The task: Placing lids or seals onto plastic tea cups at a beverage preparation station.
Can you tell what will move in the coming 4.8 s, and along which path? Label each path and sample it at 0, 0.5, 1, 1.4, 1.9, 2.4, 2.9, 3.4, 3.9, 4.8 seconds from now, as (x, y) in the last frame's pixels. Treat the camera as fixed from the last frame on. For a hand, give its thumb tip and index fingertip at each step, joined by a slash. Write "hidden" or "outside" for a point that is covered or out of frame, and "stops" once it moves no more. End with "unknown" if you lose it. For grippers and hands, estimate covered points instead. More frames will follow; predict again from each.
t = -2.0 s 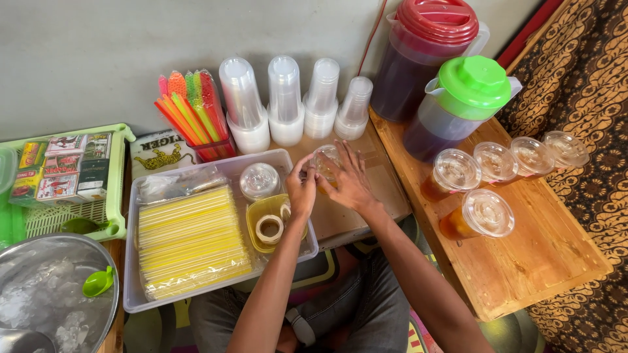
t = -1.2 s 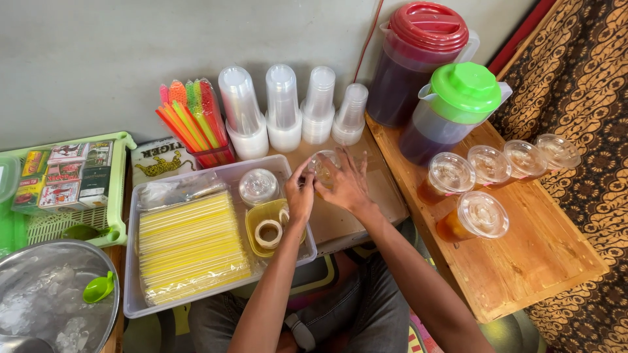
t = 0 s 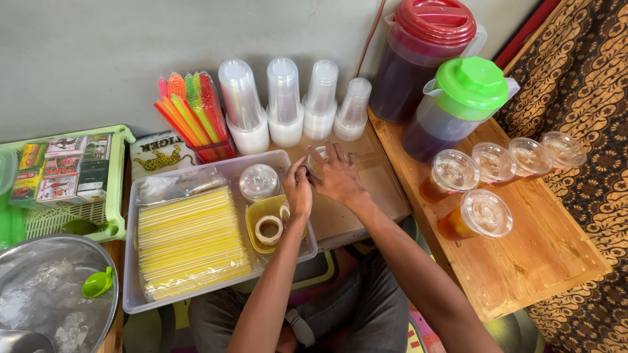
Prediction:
left hand: (301, 169)/(306, 155) (307, 168)/(308, 160) (307, 168)/(309, 161) (307, 168)/(310, 162) (312, 167)/(311, 165) (312, 164)/(311, 163) (310, 164)/(310, 156) (313, 166)/(311, 156) (315, 165)/(313, 154) (307, 165)/(309, 153)
right hand: (307, 178)/(309, 151) (314, 177)/(311, 149) (309, 176)/(311, 149) (309, 177)/(313, 151) (310, 177)/(310, 150) (321, 184)/(317, 145) (349, 159)/(345, 149) (345, 158)/(341, 157) (347, 156)/(344, 151) (328, 165)/(334, 146)

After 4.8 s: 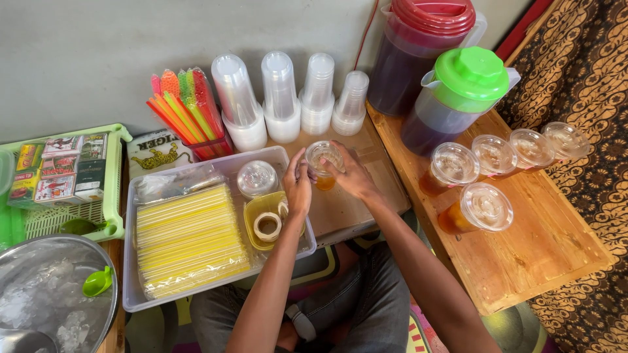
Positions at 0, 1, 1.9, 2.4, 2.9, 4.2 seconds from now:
left hand: (303, 162)/(305, 150) (308, 154)/(303, 147) (315, 160)/(309, 153) (318, 163)/(307, 151) (321, 168)/(302, 147) (316, 164)/(298, 145)
right hand: (323, 162)/(330, 142) (325, 163)/(329, 143) (337, 155)/(338, 153) (334, 164)/(337, 151) (335, 163)/(339, 144) (337, 153)/(337, 147)

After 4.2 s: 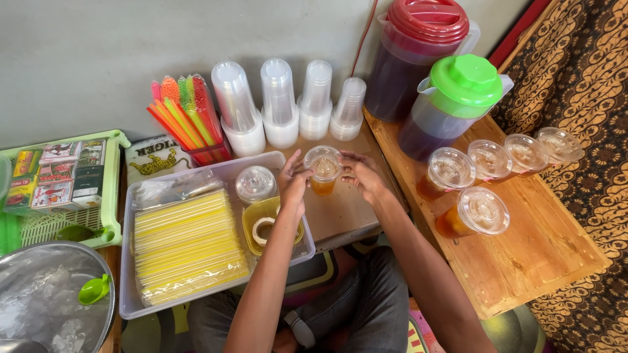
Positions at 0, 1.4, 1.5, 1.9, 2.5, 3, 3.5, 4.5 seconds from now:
clear plastic cup of iced tea with lid: (323, 169) (325, 172) (325, 172) (326, 172) (328, 175) (330, 177) stops
left hand: (315, 170)/(298, 151) (310, 158)/(307, 156) (309, 159)/(307, 155) (312, 158)/(313, 159) (314, 156)/(318, 162) (318, 159)/(319, 164) stops

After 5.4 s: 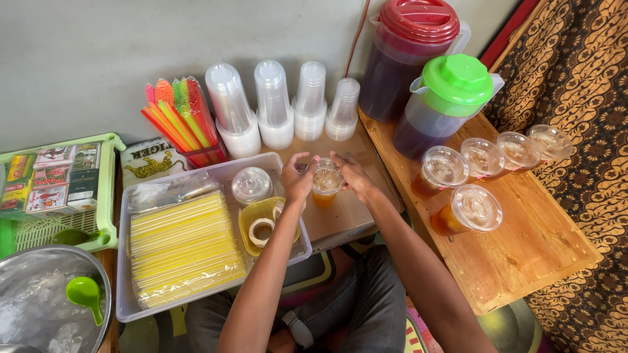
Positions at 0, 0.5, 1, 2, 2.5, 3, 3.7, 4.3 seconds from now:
left hand: (317, 158)/(310, 155) (336, 168)/(323, 159) (342, 196)/(319, 152) (342, 187)/(316, 156) (342, 188)/(313, 156) (338, 189)/(311, 159) (332, 191)/(314, 160) (324, 183)/(310, 161)

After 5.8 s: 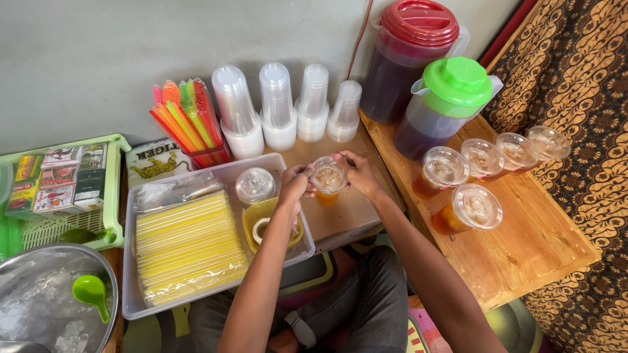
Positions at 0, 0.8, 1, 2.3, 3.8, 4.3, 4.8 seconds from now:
left hand: (311, 165)/(314, 171) (313, 161)/(314, 170) (312, 161)/(314, 171) (341, 173)/(319, 153) (340, 185)/(318, 158) (323, 176)/(312, 156) (323, 176)/(309, 158)
right hand: (336, 155)/(331, 155) (330, 161)/(329, 154) (329, 161)/(329, 154) (336, 157)/(332, 158) (342, 173)/(342, 171) (342, 172)/(339, 159) (338, 175)/(338, 159)

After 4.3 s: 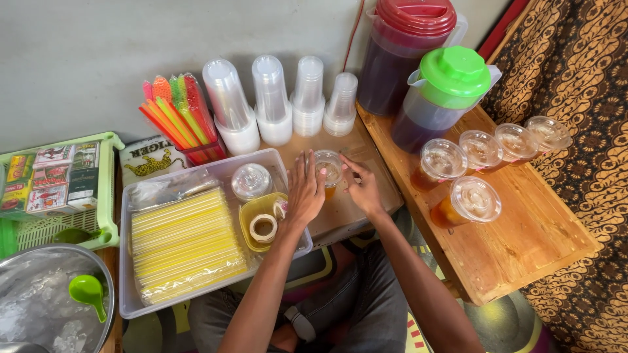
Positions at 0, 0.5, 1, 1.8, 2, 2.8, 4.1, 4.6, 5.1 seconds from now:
left hand: (324, 170)/(312, 150) (324, 170)/(309, 152) (315, 174)/(310, 153) (321, 152)/(318, 153) (318, 151)/(318, 154) (311, 150)/(311, 164) (305, 149)/(308, 166) (308, 157)/(309, 168) (304, 163)/(307, 171)
right hand: (343, 166)/(339, 153) (339, 168)/(339, 152) (332, 177)/(332, 150) (310, 180)/(333, 153) (310, 182)/(331, 154) (308, 181)/(323, 154) (308, 180)/(313, 154) stops

